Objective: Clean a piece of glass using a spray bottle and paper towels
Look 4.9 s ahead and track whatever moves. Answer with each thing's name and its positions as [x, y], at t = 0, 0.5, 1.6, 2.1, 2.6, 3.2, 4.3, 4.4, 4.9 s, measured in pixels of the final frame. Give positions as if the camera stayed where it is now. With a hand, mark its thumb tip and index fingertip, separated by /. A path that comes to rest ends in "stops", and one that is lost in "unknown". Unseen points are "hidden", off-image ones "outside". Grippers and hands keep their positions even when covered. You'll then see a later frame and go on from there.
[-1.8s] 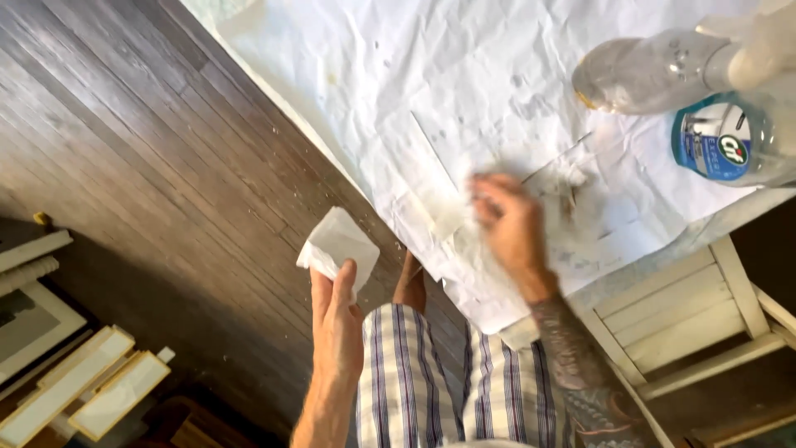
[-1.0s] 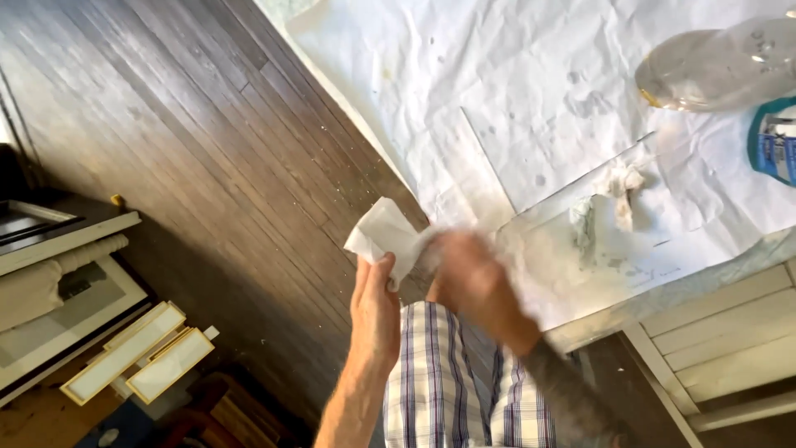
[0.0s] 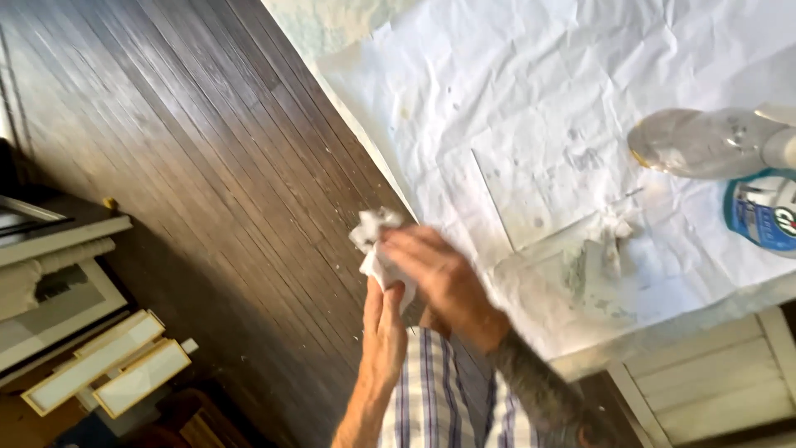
clear glass pane: [438, 243] [443, 240] [443, 248] [441, 253] [435, 259] [462, 246] [421, 268] [429, 274] [430, 254]
folded white paper towel: [388, 271] [402, 267] [400, 269] [399, 274] [386, 278] [403, 255] [417, 271] [416, 275] [415, 268]
crumpled white paper towel: [373, 230] [417, 191] [485, 196] [502, 227] [572, 378] [670, 379] [657, 289] stops
left hand: [395, 290]/[395, 250] [394, 288]/[411, 278] [390, 284]/[381, 268] [375, 286]/[382, 274] [353, 294]/[371, 282] [395, 277]/[400, 280] [421, 310]/[401, 274] [448, 318]/[390, 267] [397, 271]/[406, 256]
right hand: [411, 255]/[401, 230] [438, 222]/[421, 193] [488, 225]/[481, 205] [492, 255]/[485, 244] [581, 389]/[559, 369] [664, 370]/[654, 347] [695, 369]/[688, 352] [710, 414]/[695, 382] outside

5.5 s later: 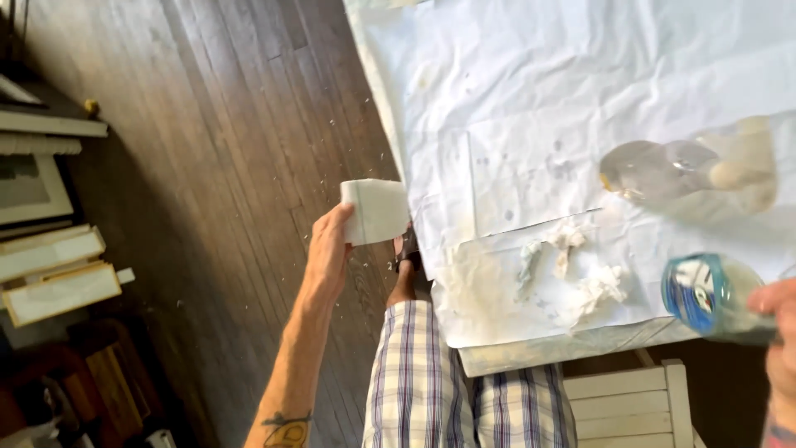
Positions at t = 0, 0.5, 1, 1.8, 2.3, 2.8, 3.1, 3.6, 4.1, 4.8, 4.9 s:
damp stained paper towel wad: [529, 268] [529, 268] [529, 268] [529, 268] [535, 262] [465, 143] [291, 180] [299, 220] [307, 247] [395, 242] [471, 200]
Cif spray bottle with blue label: [724, 301] [570, 302] [648, 355] [794, 270] [695, 220] stops
left hand: [345, 206]/[355, 214] [353, 208]/[375, 213] [353, 208]/[371, 207] [349, 209]/[359, 213] [352, 216]/[362, 208] [350, 219]/[361, 203] [352, 217]/[365, 208] [353, 211]/[370, 204] [346, 216]/[360, 206] [347, 207]/[369, 190] [339, 208]/[364, 197]
right hand: [776, 291]/[749, 297] [529, 309]/[526, 294] [607, 351]/[593, 350] outside [519, 268]/[532, 250] [460, 146]/[462, 132] [323, 195]/[316, 177] [334, 227]/[332, 206] [344, 250]/[339, 230] [425, 236]/[408, 236] [473, 210]/[472, 208]

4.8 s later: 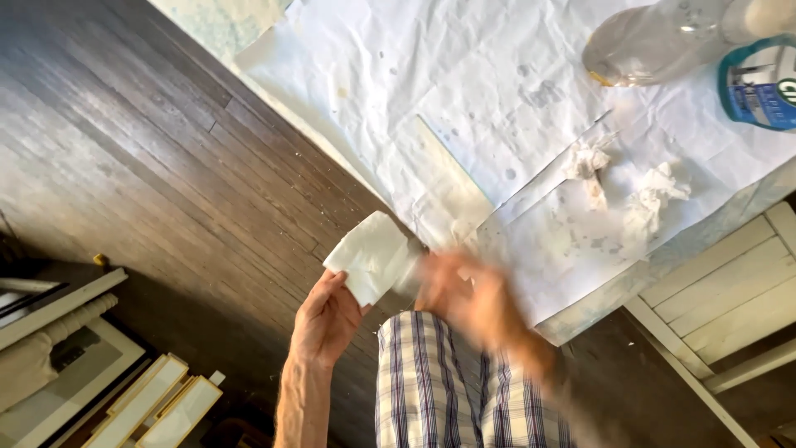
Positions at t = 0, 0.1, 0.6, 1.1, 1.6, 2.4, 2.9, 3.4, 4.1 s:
clear glass pane: [413, 221] [407, 224] [391, 231] [386, 224] [398, 221] [397, 223] [401, 221] [400, 227] [395, 219]
folded white paper towel: [371, 256] [368, 259] [368, 261] [365, 254] [368, 251] [369, 257] [361, 253] [363, 255] [376, 230]
crumpled white paper towel: [655, 197] [655, 197] [655, 197] [655, 197] [655, 197] [655, 197] [655, 197] [658, 199] [271, 231]
damp stained paper towel wad: [410, 271] [463, 182] [419, 159] [383, 169] [238, 323] [231, 386] [533, 145] [525, 111] [525, 111]
left hand: [341, 272]/[354, 241] [336, 275]/[354, 249] [293, 275]/[353, 252] [283, 269]/[353, 250] [285, 275]/[353, 251] [288, 272]/[349, 247] [284, 272]/[341, 251] [286, 274]/[345, 251] [278, 287]/[353, 243]
right hand: [434, 261]/[418, 268] [470, 200]/[468, 201] [412, 179]/[416, 182] [385, 188]/[379, 169] [279, 323]/[261, 298] [257, 352]/[239, 341] [561, 148]/[551, 131] [660, 218]/[667, 202] [305, 247]/[286, 245]

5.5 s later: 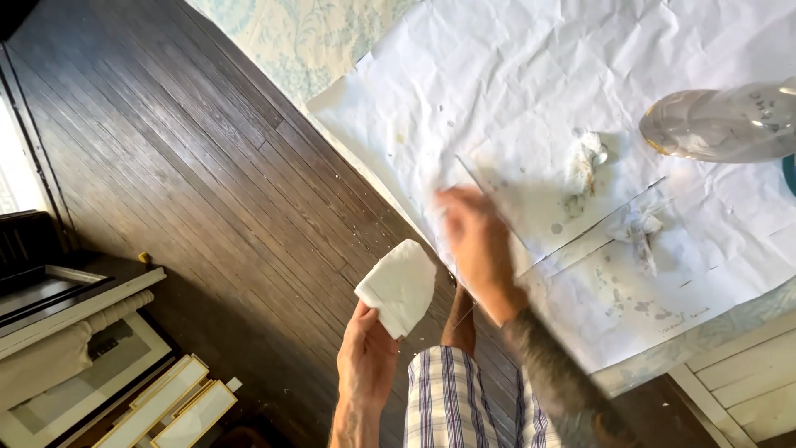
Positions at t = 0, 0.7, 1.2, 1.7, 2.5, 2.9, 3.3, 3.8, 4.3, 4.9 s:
folded white paper towel: [398, 286] [396, 294] [386, 292] [383, 295] [387, 291] [397, 288] stops
crumpled white paper towel: [434, 193] [442, 159] [362, 225] [366, 234] [404, 318] [461, 242] [501, 218] [502, 239] [509, 266] [485, 256]
left hand: [371, 311]/[390, 281] [376, 311]/[387, 289] [381, 306]/[387, 282] [384, 322]/[370, 297] [376, 313]/[380, 292] [380, 311]/[389, 291] [379, 311]/[389, 290] [378, 311]/[384, 286] [380, 311]/[387, 290] [379, 309]/[387, 292]
right hand: [443, 219]/[431, 200] [462, 180]/[452, 160] [400, 250]/[382, 239] [396, 276]/[380, 257] [428, 297]/[407, 291] [469, 261]/[454, 250] [512, 234]/[499, 219] [517, 251]/[502, 236] [513, 286]/[499, 268] [498, 275]/[485, 260]

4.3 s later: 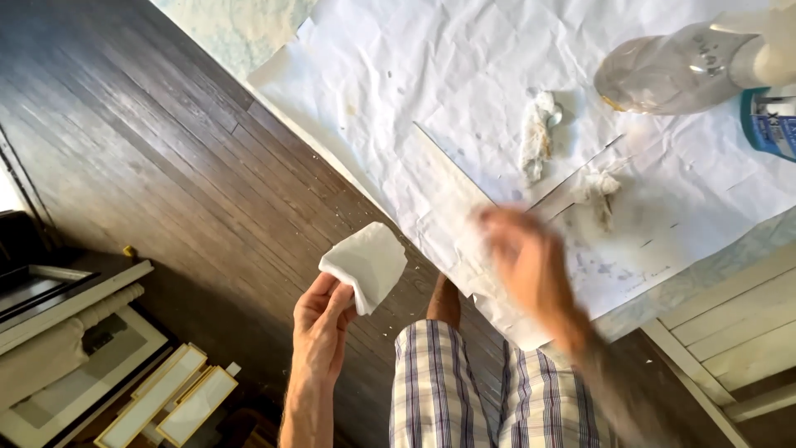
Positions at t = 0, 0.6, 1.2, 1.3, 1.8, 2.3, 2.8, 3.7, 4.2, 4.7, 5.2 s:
crumpled white paper towel: [470, 230] [450, 222] [402, 297] [476, 188] [391, 294] [402, 219] [404, 124] [373, 155] [413, 133] [409, 133] [404, 129]
right hand: [481, 252]/[466, 234] [468, 241]/[454, 226] [425, 294]/[407, 283] [478, 235]/[453, 222] [404, 291]/[395, 278] [421, 227]/[410, 211] [407, 168]/[388, 147] [390, 175]/[372, 174] [434, 142]/[423, 134] [439, 146]/[417, 133] [411, 144]/[406, 133]

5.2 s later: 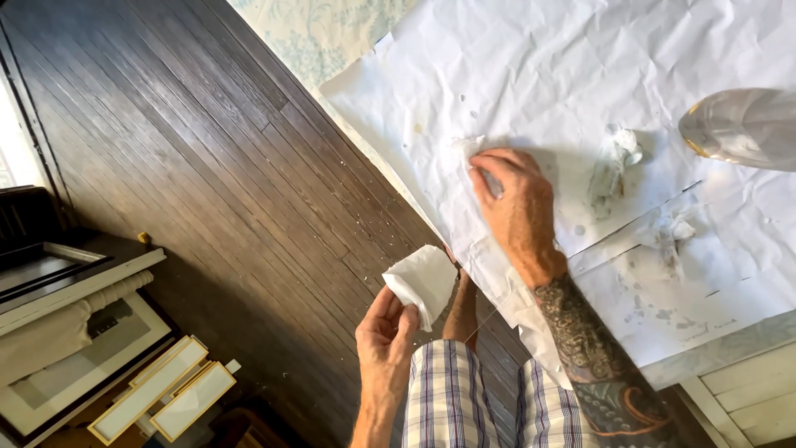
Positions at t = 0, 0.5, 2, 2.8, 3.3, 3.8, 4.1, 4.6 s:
clear glass pane: [461, 255] [464, 254] [467, 255] [455, 262] [456, 261] [456, 266] [453, 269] [455, 274]
folded white paper towel: [422, 283] [407, 293] [416, 284] [410, 290] [409, 288] [414, 291] [411, 295] [408, 297]
crumpled white paper towel: [470, 156] [383, 240] [565, 272] [514, 255] [423, 342] [475, 194] [475, 178] [624, 321]
left hand: [412, 305]/[407, 272] [412, 307]/[411, 279] [403, 306]/[400, 281] [394, 294]/[406, 286] [387, 296]/[400, 293] [394, 299]/[408, 290] [390, 306]/[411, 296] [377, 308]/[389, 299]
right hand: [476, 170]/[471, 160] [420, 234]/[396, 233] [573, 279]/[562, 268] [506, 280]/[486, 272] [450, 320]/[432, 319] [476, 217]/[467, 205] [476, 202]/[466, 190] [632, 338]/[628, 323]

